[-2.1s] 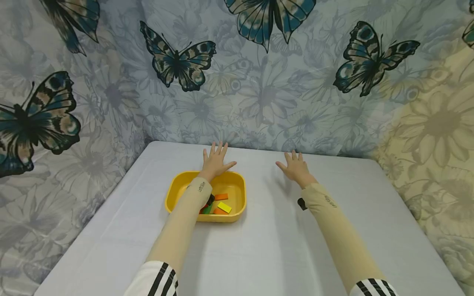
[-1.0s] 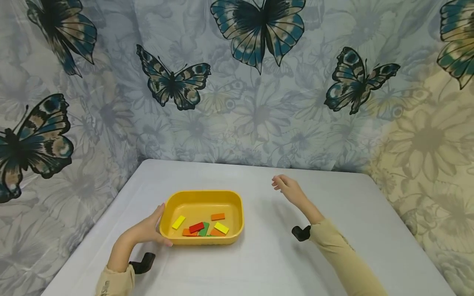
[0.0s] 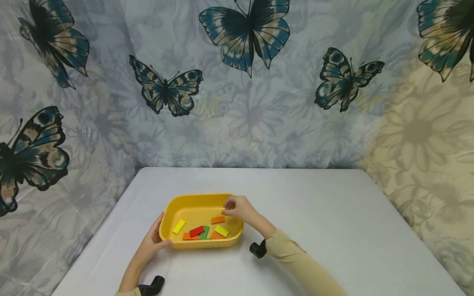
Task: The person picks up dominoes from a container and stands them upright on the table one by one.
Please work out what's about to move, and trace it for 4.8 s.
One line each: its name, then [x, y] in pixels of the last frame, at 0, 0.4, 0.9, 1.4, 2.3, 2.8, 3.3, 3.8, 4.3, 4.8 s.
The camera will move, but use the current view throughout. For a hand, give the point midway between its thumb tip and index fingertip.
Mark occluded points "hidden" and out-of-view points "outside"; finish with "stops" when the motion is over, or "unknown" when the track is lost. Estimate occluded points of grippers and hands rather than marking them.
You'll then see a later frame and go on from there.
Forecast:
yellow domino: [221, 231] [221, 231] [217, 228] [219, 227] [215, 216] [217, 209] [230, 199] [240, 193] [248, 197] [255, 200]
right hand: [230, 211] [225, 221] [226, 228] [226, 230] [219, 217] [222, 208] [236, 199] [245, 193] [253, 195] [261, 200]

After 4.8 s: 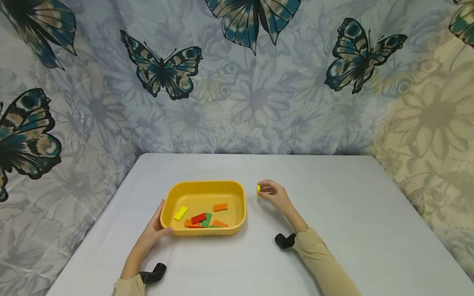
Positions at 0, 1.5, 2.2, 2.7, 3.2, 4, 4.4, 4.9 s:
right hand: [265, 190] [268, 195] [267, 196] [268, 192] [268, 182] [210, 192] [204, 209] [203, 216]

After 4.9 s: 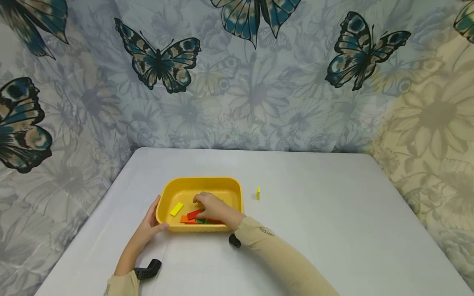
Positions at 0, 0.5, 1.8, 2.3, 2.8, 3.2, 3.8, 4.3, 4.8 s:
red domino: [194, 214] [194, 215] [201, 203] [216, 192] [230, 184] [237, 183] [260, 180] [268, 184] [267, 187]
right hand: [200, 212] [197, 218] [206, 206] [220, 193] [236, 186] [243, 184] [266, 181] [274, 183] [273, 186]

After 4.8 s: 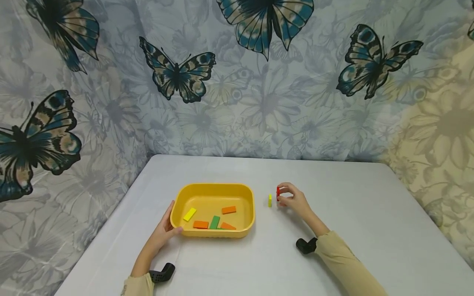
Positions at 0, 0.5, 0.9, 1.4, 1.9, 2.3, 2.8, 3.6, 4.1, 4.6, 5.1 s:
right hand: [284, 193] [285, 196] [285, 197] [286, 198] [285, 199] [286, 194] [278, 178] [222, 217] [222, 223] stops

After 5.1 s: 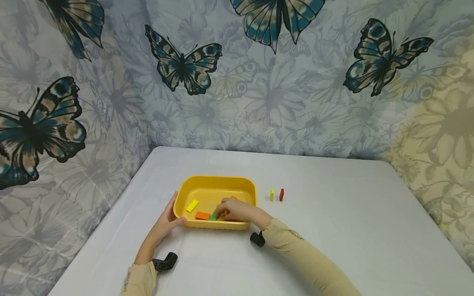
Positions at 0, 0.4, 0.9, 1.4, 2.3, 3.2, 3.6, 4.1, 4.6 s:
green domino: hidden hidden hidden [220, 218] [219, 216] [221, 214] [221, 212] [224, 211] [224, 208]
right hand: [225, 220] [226, 217] [225, 220] [227, 219] [225, 217] [226, 214] [225, 215] [228, 214] [226, 210]

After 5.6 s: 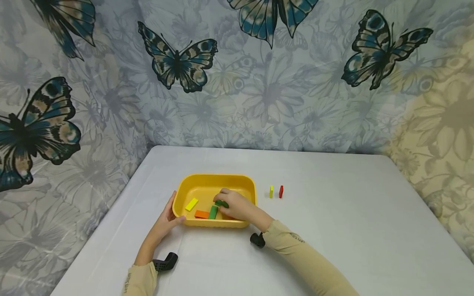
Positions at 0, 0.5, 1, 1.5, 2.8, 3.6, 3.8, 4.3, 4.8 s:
green domino: [221, 203] [222, 203] [227, 198] [259, 185] [295, 191] stops
right hand: [222, 205] [222, 205] [231, 199] [263, 187] [301, 190] [299, 191] [298, 192] [291, 188] [237, 190]

